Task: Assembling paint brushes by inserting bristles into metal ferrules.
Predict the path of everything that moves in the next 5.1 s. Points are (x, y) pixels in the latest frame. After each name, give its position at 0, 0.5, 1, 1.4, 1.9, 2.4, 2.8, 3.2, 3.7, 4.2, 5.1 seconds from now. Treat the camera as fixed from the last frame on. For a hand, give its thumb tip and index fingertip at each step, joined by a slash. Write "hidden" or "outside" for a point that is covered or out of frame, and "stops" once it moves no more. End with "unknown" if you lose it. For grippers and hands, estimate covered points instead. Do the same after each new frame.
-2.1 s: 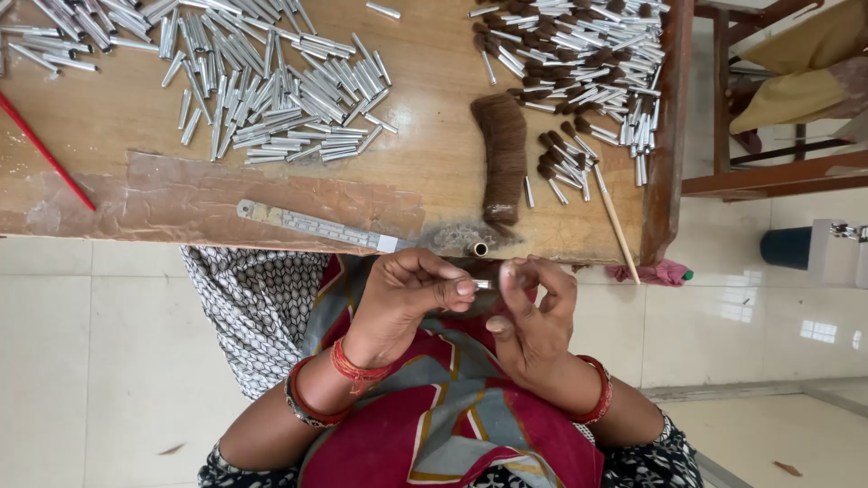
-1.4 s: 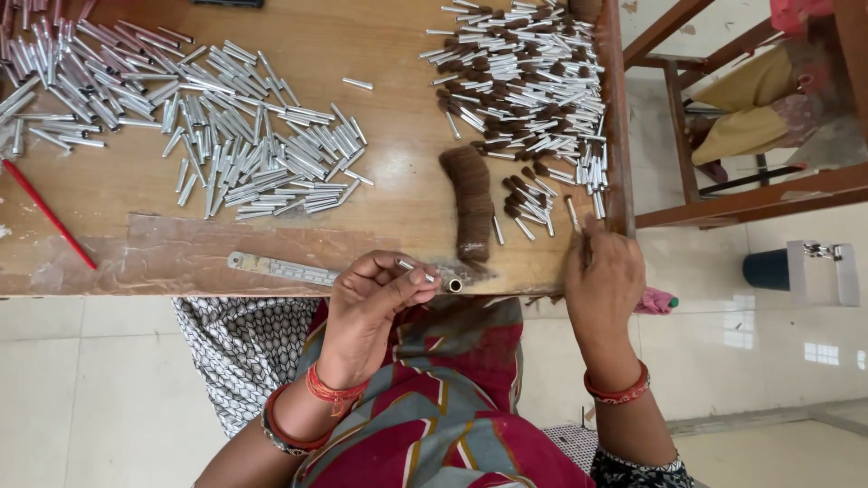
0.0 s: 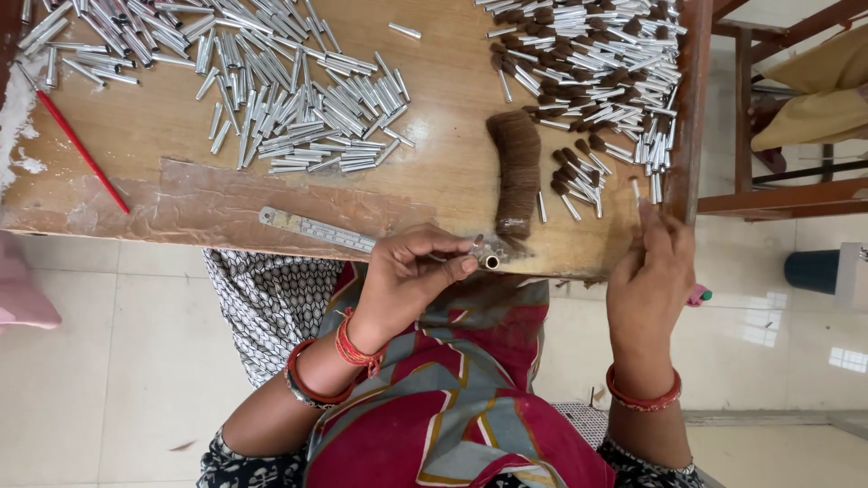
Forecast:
metal ferrule with brown bristles: (471, 245) (490, 275) (492, 278) (492, 278) (476, 293) (434, 276) (427, 277) (428, 281) hidden hidden hidden
left hand: (467, 263)/(470, 248) (484, 287)/(485, 275) (486, 296)/(484, 278) (484, 298)/(485, 279) (454, 332)/(467, 314) (369, 282)/(379, 255) (364, 285)/(378, 258) (368, 286)/(378, 259) (492, 240)/(497, 225) (516, 222)/(521, 215) (514, 235)/(524, 214)
right hand: (645, 244)/(645, 210) (498, 283)/(500, 266) (501, 280)/(504, 274) (502, 280)/(502, 274) (480, 299)/(484, 293) (452, 295)/(438, 275) (446, 294)/(431, 275) (447, 299)/(433, 279) (586, 244)/(571, 220) (558, 257)/(531, 237) (534, 263)/(529, 250)

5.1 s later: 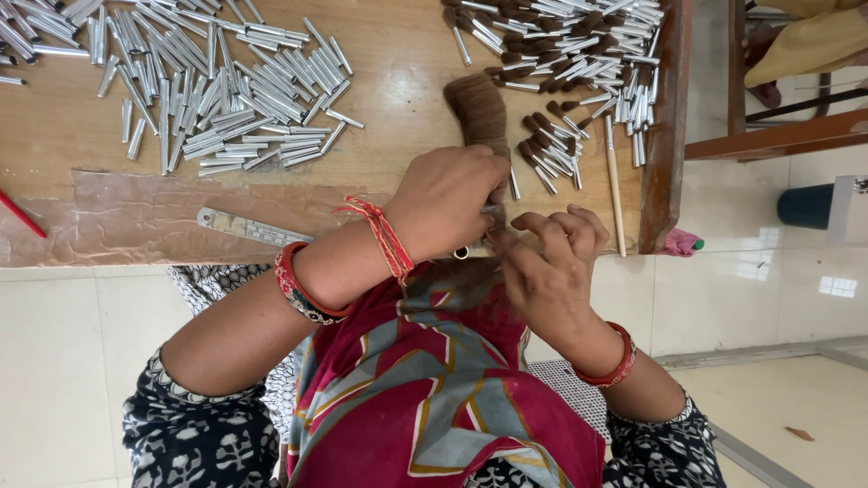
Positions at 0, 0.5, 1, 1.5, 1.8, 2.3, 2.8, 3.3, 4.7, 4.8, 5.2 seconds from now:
small tuft of brown bristles: hidden hidden hidden (467, 285) (470, 290) (469, 292) (471, 245) (474, 249) (463, 253) stops
left hand: (479, 218)/(487, 194) (485, 196)/(496, 171) (426, 225)/(411, 205) (457, 298)/(460, 278) (458, 293)/(456, 291) (450, 299)/(447, 297) (458, 263)/(466, 236) (454, 269)/(468, 234) (456, 265)/(452, 219) stops
right hand: (503, 246)/(496, 234) (503, 257)/(492, 245) (500, 260)/(484, 237) (483, 290)/(478, 276) (474, 303)/(477, 277) (490, 301)/(484, 291) (492, 258)/(493, 245) (482, 275)/(486, 233) (466, 261)/(470, 234) stops

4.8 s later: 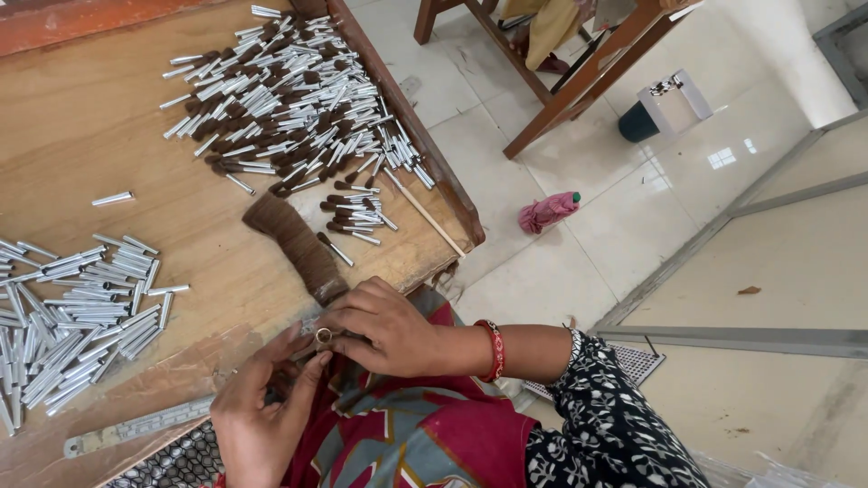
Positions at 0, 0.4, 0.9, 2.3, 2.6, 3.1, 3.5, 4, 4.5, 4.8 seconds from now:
small tuft of brown bristles: (323, 344) (324, 344) (320, 343) (312, 338) (327, 339) (338, 357) (349, 354) (366, 374) (342, 373) (345, 373)
left hand: (318, 356)/(292, 326) (320, 356)/(294, 326) (319, 351)/(295, 335) (318, 351)/(304, 341) (324, 362)/(317, 347) (328, 370)/(346, 362) (330, 367)/(337, 366) (351, 381)/(349, 384) (341, 383)/(347, 376) (342, 384)/(347, 378)
right hand: (335, 346)/(322, 323) (334, 343)/(322, 321) (333, 348)/(317, 323) (317, 343)/(308, 332) (344, 328)/(334, 323) (353, 354)/(343, 350) (372, 345)/(360, 341) (373, 388)/(348, 356) (364, 380)/(343, 368) (369, 376)/(346, 368)

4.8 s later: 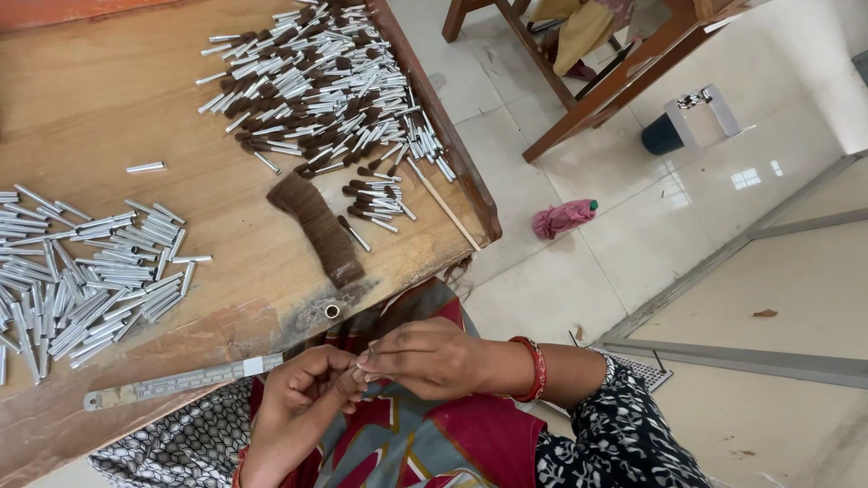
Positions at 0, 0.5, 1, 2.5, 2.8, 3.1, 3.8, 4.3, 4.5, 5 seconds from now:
silver metal ferrule: hidden hidden hidden (362, 344) (366, 348) (371, 353) (362, 352) (362, 357) (358, 356) (364, 363)
small tuft of brown bristles: (362, 365) (374, 331) (395, 332) (391, 336) (376, 347) (382, 354) (374, 350) hidden hidden hidden
left hand: (357, 374)/(363, 369) (326, 402)/(328, 371) (51, 387)/(35, 387) (348, 347)/(349, 332) (342, 346)/(344, 338) (348, 351)/(350, 344) (345, 353)/(340, 347) (345, 362)/(339, 354) (345, 363)/(334, 355) (348, 366)/(346, 357)
right hand: (386, 370)/(366, 361) (395, 332)/(376, 326) (419, 335)/(397, 330) (410, 329)/(404, 327) (392, 342)/(385, 335) (390, 349)/(386, 339) (383, 354)/(364, 344) (372, 367)/(353, 339) (379, 379)/(362, 329) (380, 365)/(361, 352)

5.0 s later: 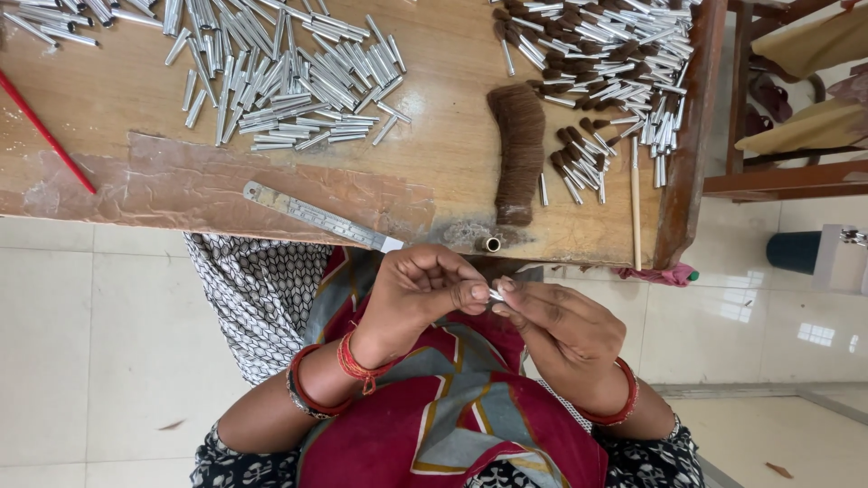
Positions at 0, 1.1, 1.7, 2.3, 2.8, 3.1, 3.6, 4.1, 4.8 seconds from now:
wooden stick: (636, 202) (636, 202) (644, 162) (505, 267) (507, 265) (628, 201) (642, 220) stops
silver metal ferrule: (494, 294) (486, 281) (463, 239) (476, 244) (482, 246) (461, 234) (506, 271) (511, 281) (513, 281)
left hand: (472, 287)/(472, 277) (481, 289)/(478, 276) (457, 245)/(457, 231) (464, 243)/(463, 228) (476, 251)/(471, 240) (469, 241)/(471, 220) (502, 285)/(501, 270) (503, 293)/(505, 282) (499, 300)/(507, 286)
right hand: (508, 305)/(508, 283) (500, 295)/(505, 279) (641, 185)/(662, 167) (535, 288)/(517, 263) (517, 281)/(511, 260) (631, 230)/(631, 202) (513, 278)/(516, 262) (520, 282)/(524, 278) (522, 285)/(525, 275)

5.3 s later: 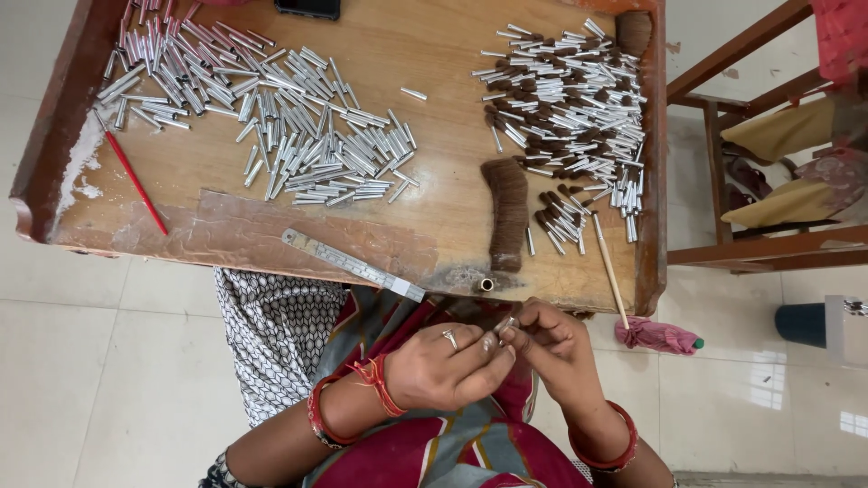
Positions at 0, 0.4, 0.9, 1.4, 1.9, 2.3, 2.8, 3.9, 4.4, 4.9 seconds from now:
silver metal ferrule: (509, 325) (515, 307) (483, 322) (451, 296) (470, 317) (474, 323) (473, 325) (435, 313) stops
left hand: (492, 358)/(511, 346) (479, 390)/(466, 372) (478, 331)/(476, 316) (450, 309)/(454, 294) (462, 330)/(467, 316) (473, 339)/(467, 331) (471, 342)/(468, 331) (383, 316)/(379, 284) (380, 311)/(379, 283) (402, 321)/(389, 290)
right hand: (511, 336)/(517, 334) (516, 324)/(520, 312) (482, 333)/(504, 329) (486, 336)/(486, 327) (484, 317)/(479, 300) (482, 321)/(484, 319) (484, 323)/(484, 319) (444, 326)/(438, 310) (435, 326)/(430, 313) (438, 327)/(440, 313)

